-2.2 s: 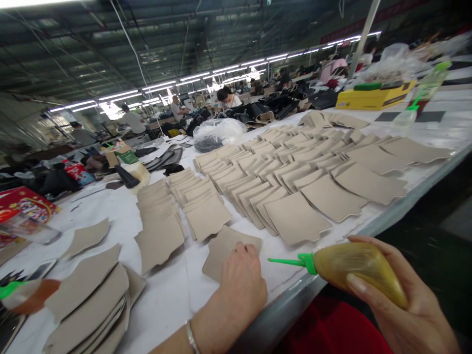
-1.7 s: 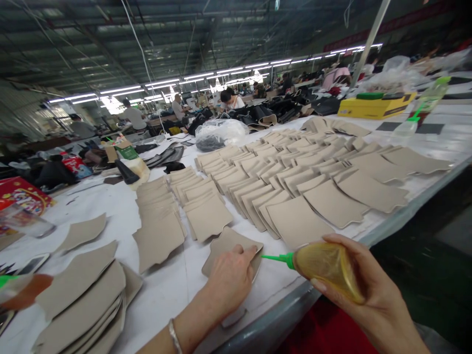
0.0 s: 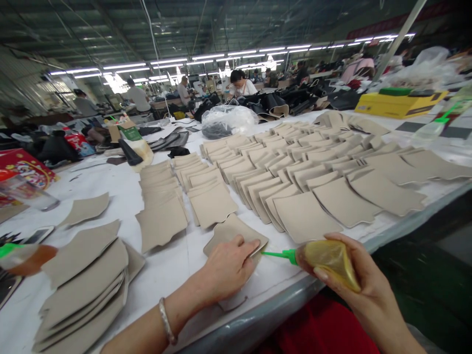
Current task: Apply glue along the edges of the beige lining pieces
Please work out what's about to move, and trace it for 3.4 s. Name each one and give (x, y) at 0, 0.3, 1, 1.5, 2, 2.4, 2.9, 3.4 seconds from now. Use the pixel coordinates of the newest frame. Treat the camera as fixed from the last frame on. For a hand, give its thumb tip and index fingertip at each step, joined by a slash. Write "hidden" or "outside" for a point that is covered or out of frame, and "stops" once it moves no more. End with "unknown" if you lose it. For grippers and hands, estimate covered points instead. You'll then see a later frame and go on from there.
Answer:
amber glue squeeze bottle with green nozzle: (326, 263) (322, 273) (318, 291) (313, 308) (318, 309) (317, 295) (325, 273) (324, 265)
right hand: (317, 268)/(327, 243) (313, 278)/(322, 251) (309, 295)/(318, 264) (304, 310)/(314, 276) (312, 315)/(320, 280) (313, 302)/(321, 270) (317, 279)/(329, 256) (318, 269)/(333, 246)

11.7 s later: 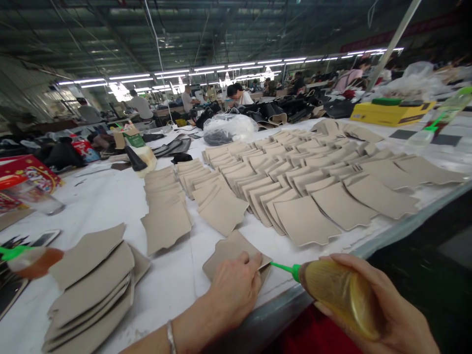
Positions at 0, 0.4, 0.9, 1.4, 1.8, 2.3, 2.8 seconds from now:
amber glue squeeze bottle with green nozzle: (338, 292) (336, 289) (335, 295) (335, 298) (324, 327) (326, 334) (329, 331)
left hand: (255, 270)/(263, 261) (255, 274)/(268, 268) (253, 276)/(269, 270) (254, 275)/(267, 266) (253, 275)/(262, 263) stops
right hand: (324, 296)/(333, 261) (324, 292)/(333, 260) (326, 288)/(333, 261) (325, 299)/(332, 273) (321, 322)/(326, 287) (318, 335)/(325, 296) (322, 332)/(331, 294)

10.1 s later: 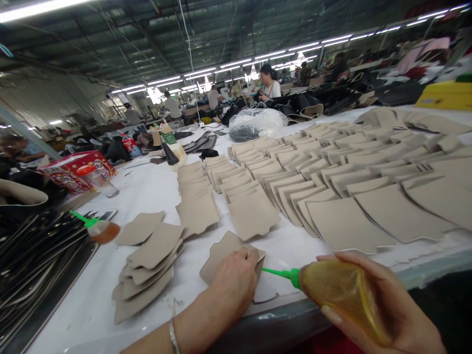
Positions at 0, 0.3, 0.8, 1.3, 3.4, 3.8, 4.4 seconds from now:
amber glue squeeze bottle with green nozzle: (339, 294) (323, 280) (321, 276) (325, 284) hidden (325, 300) (328, 280)
left hand: (245, 267)/(256, 262) (250, 269)/(260, 261) (249, 270)/(266, 266) (250, 269)/(266, 265) (248, 271)/(261, 257) (248, 271)/(262, 258) (248, 271)/(265, 259)
right hand: (328, 298)/(340, 263) (310, 285)/(320, 252) (311, 282)/(318, 253) (315, 280)/(320, 254) unknown

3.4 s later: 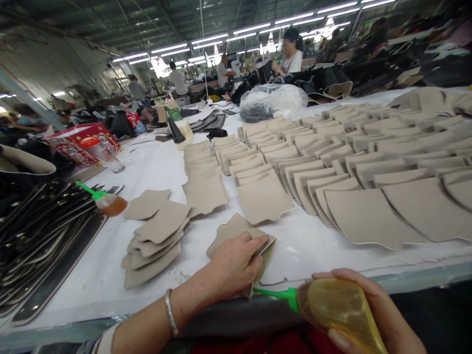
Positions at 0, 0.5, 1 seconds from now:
amber glue squeeze bottle with green nozzle: hidden (343, 292) (349, 272)

